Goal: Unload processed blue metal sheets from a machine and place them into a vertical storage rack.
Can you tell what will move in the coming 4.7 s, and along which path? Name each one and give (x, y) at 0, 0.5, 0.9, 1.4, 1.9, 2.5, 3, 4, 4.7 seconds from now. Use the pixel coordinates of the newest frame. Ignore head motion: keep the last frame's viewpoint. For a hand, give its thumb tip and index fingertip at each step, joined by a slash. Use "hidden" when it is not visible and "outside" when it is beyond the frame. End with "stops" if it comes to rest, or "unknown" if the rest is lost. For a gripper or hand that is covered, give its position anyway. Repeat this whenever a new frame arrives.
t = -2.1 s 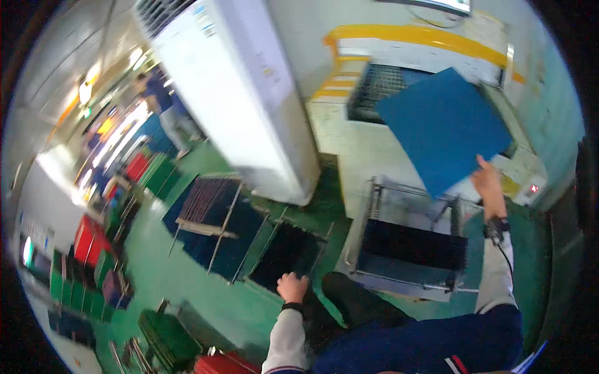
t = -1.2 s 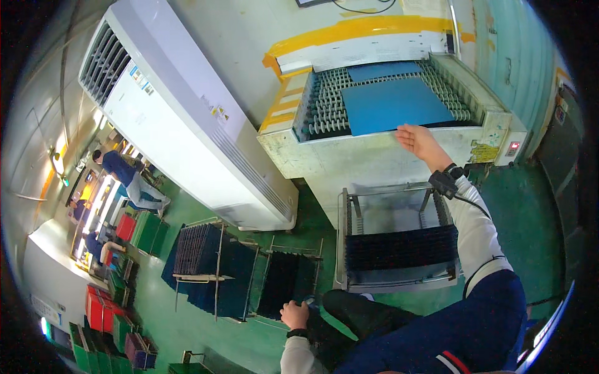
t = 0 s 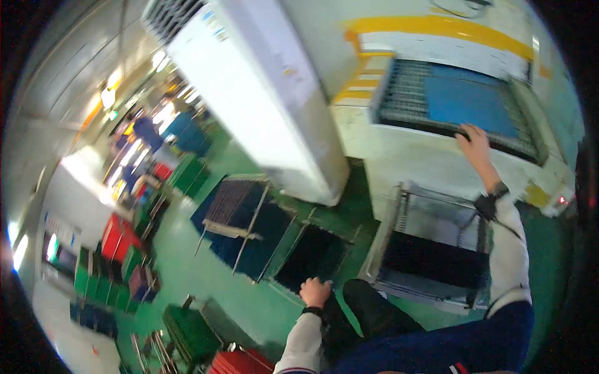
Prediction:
right hand: (459, 136)/(464, 125) (442, 232)/(444, 232) (439, 230)/(446, 236) stops

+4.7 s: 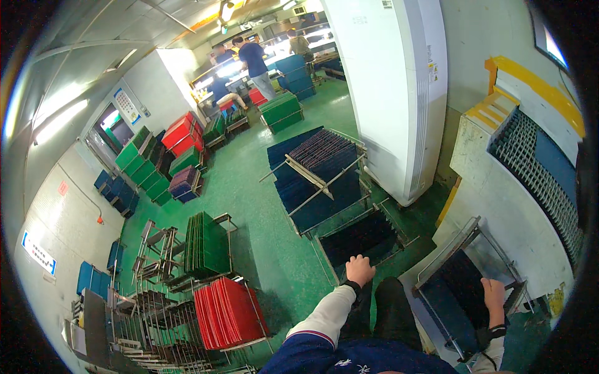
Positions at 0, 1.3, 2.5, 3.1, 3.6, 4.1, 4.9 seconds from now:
blue metal sheet: (462, 288) (501, 265) (562, 202) (563, 200) (552, 185) stops
right hand: (483, 281)/(487, 289) (513, 280)/(518, 283) (550, 228)/(545, 232) (551, 226)/(545, 227) (492, 271)/(490, 276) (482, 285)/(483, 292) (482, 284)/(486, 292)

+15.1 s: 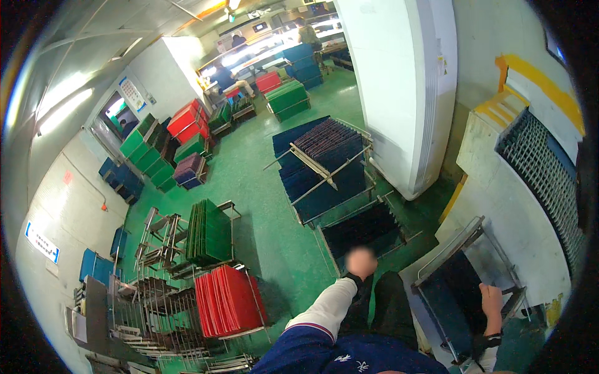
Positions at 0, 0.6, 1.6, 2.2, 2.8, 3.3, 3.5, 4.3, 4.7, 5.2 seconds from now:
blue metal sheet: (462, 288) (464, 289) (558, 214) (567, 187) (570, 183) (562, 171) stops
right hand: (482, 286)/(485, 295) (487, 292)/(493, 294) (561, 249)/(560, 252) (554, 207)/(553, 207) (545, 197)/(551, 194) (520, 227)/(526, 216) (486, 273)/(487, 268) (481, 289)/(483, 295) stops

